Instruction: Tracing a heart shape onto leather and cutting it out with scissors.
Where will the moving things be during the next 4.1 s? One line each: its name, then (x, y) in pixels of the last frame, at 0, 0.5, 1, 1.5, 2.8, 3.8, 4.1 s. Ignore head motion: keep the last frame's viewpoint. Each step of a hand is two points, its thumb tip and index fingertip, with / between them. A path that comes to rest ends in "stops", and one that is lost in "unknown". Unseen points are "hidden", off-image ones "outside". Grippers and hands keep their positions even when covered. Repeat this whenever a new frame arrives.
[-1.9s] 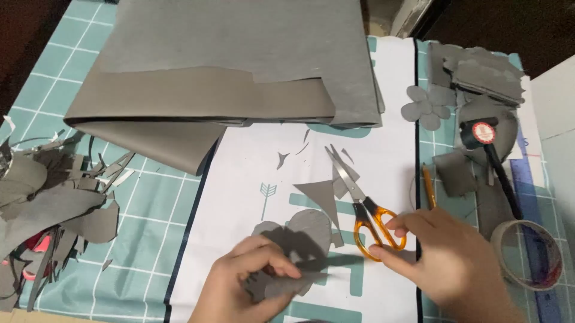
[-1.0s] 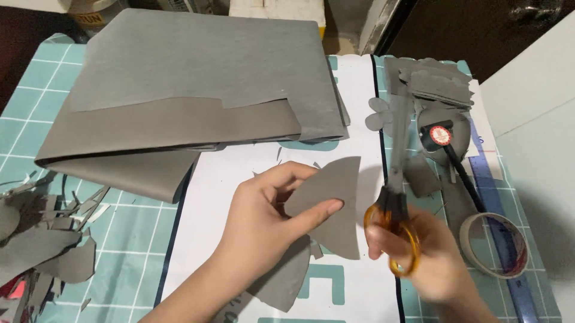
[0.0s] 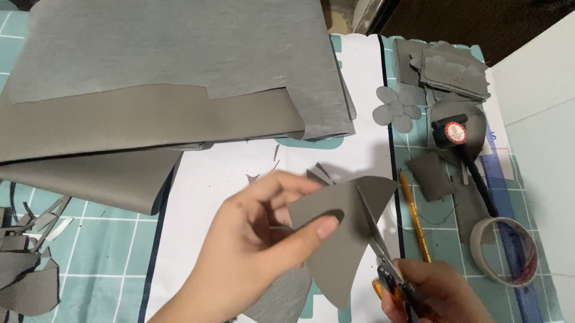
orange-handled scissors: (387, 265) (379, 268) (374, 271) (372, 272) (363, 273) (357, 264) (354, 259)
pointed gray leather piece with notch: (341, 233) (336, 221) (335, 225) (335, 223) (323, 212) stops
left hand: (330, 223)/(325, 201) (326, 214)/(273, 241) (327, 220)/(273, 242) (324, 218)/(276, 242) (338, 233)/(335, 230) (348, 227)/(342, 246) (347, 225)/(343, 246)
right hand: (380, 306)/(387, 308) (357, 281)/(360, 283) (372, 288)/(372, 289) (361, 284)/(356, 282) (367, 304)/(380, 303) (361, 276)/(338, 284) (356, 270)/(345, 286)

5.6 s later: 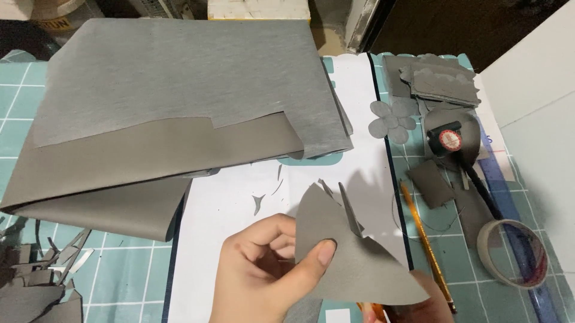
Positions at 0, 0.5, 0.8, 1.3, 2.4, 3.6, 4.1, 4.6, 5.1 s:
orange-handled scissors: (358, 233) (357, 229) (355, 225) (350, 219) (383, 200) (377, 261) (375, 246) (375, 251) (383, 259)
pointed gray leather piece with notch: (350, 260) (364, 260) (365, 259) (368, 254) (283, 293) stops
gray leather offcut with long thin tail: (29, 301) (29, 301) (29, 301) (29, 301) (29, 301) (29, 301) (29, 301) (4, 303) (11, 303)
left hand: (330, 248)/(323, 250) (330, 243)/(326, 249) (329, 242)/(326, 250) (340, 246)/(317, 273) (260, 234)/(242, 250) outside outside outside outside
right hand: (382, 280)/(373, 300) (406, 265)/(362, 282) (407, 260)/(359, 283) (373, 273)/(358, 312) (360, 219)/(370, 199) (380, 253)/(371, 241) (399, 262)/(394, 244) (392, 268)/(394, 248) (388, 268)/(391, 258)

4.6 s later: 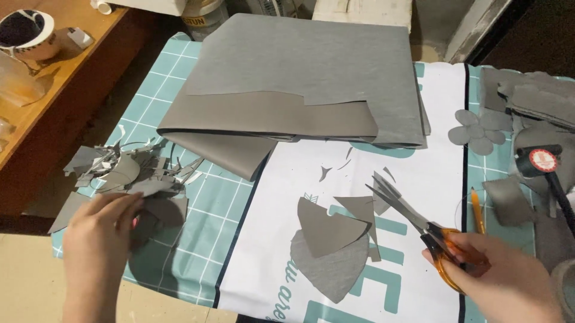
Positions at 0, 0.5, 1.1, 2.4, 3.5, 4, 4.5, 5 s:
orange-handled scissors: (425, 228) (430, 231) (439, 234) (438, 218) (449, 227) stops
gray leather offcut with long thin tail: (146, 189) (157, 182) (282, 199) stops
triangular gray leather scrap: (358, 208) (358, 208) (358, 208) (358, 208) (366, 202) (389, 215) (325, 159) (180, 168)
left hand: (134, 204)/(138, 196) (136, 186)/(138, 185) (275, 195)/(278, 185) (343, 231)/(324, 198) (352, 196)/(348, 191) (377, 197)/(381, 204) (312, 166)/(298, 167) (170, 191)/(154, 197)
right hand: (440, 261)/(447, 246) (436, 255)/(441, 251) (439, 265)/(450, 259) (438, 254)/(484, 287) (398, 186)/(398, 189) (427, 181)/(428, 182) (395, 199)/(398, 203) (365, 177)/(359, 170)

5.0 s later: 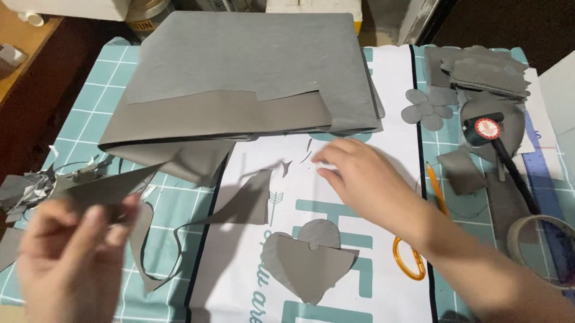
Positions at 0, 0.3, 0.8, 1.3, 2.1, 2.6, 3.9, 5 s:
gray leather offcut with long thin tail: (247, 203) (247, 203) (247, 203) (338, 199) (552, 237) (539, 240) (536, 235) (531, 235)
triangular gray leather scrap: (108, 190) (68, 225) (107, 230) stops
left hand: (100, 217)/(80, 227) (52, 242)/(26, 248) (226, 228)/(205, 212) (320, 260)/(304, 248) (251, 220)/(244, 184) (264, 199)/(265, 198) (201, 247)/(200, 197) (149, 252)/(127, 204)
right hand: (322, 170)/(316, 164) (297, 176)/(293, 158) (280, 215)/(287, 207) (331, 216)/(323, 204) (546, 215)/(522, 232) (541, 213)/(514, 236) (528, 212)/(510, 241) (524, 214)/(504, 240)

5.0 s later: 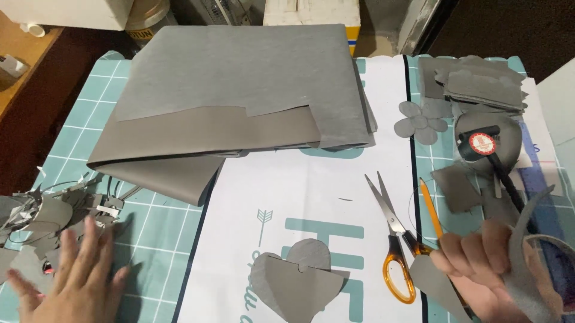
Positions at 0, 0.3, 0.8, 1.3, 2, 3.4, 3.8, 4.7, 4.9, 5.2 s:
pointed gray leather piece with notch: (301, 289) (301, 289) (301, 289) (301, 289) (301, 289) (373, 248) (370, 186) (357, 185) stops
gray leather heart: (296, 257) (296, 257) (296, 257) (296, 257) (296, 257) (313, 242) (359, 140) (357, 147) stops
gray leather offcut with long thin tail: (526, 265) (443, 219) (403, 172) (483, 156) (374, 180) (206, 178) stops
left hand: (135, 273)/(112, 225) (167, 240)/(162, 204) (330, 198)/(344, 191) (299, 200)/(311, 198) (310, 215)/(314, 193) (286, 248)/(270, 245) (331, 161)/(339, 163) (338, 179)/(343, 150) (335, 180)/(340, 150) (331, 177)/(340, 152)
right hand: (519, 240)/(499, 266) (432, 239)/(432, 254) (403, 183)/(401, 189) (499, 160)/(495, 179) (375, 191)/(396, 216) (381, 209)/(378, 204) (405, 176)/(422, 172) (391, 180)/(408, 179) (392, 177)/(423, 171) (382, 184)/(417, 168)

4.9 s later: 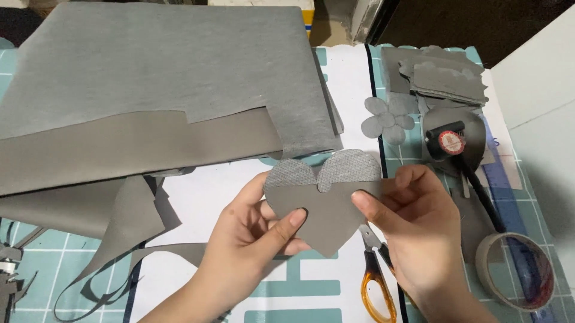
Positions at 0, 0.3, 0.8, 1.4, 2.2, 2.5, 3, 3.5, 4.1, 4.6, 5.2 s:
pointed gray leather piece with notch: (324, 215) (323, 213) (321, 214) (317, 216) (317, 214) (316, 214) (314, 209) (315, 211) (315, 211) (315, 213) (316, 217)
gray leather heart: (323, 178) (320, 174) (319, 176) (317, 177) (314, 175) (314, 175) (310, 173) (311, 174) (308, 172) (310, 174) (314, 176)
left hand: (299, 217)/(302, 172) (294, 213)/(302, 176) (306, 222)/(304, 177) (308, 228)/(300, 174) (304, 222)/(296, 175) (302, 221)/(295, 177) (300, 218)/(293, 180) (300, 222)/(294, 181) (302, 220)/(294, 177) (304, 221)/(294, 182) (307, 227)/(298, 179)
right hand: (363, 198)/(396, 189) (353, 207)/(389, 185) (344, 212)/(380, 189) (368, 191)/(374, 189) (338, 216)/(375, 216) (335, 220)/(375, 219) (324, 244)/(345, 227) (318, 254)/(320, 221) (337, 216)/(353, 229) (339, 214)/(361, 229) (367, 192)/(362, 194)

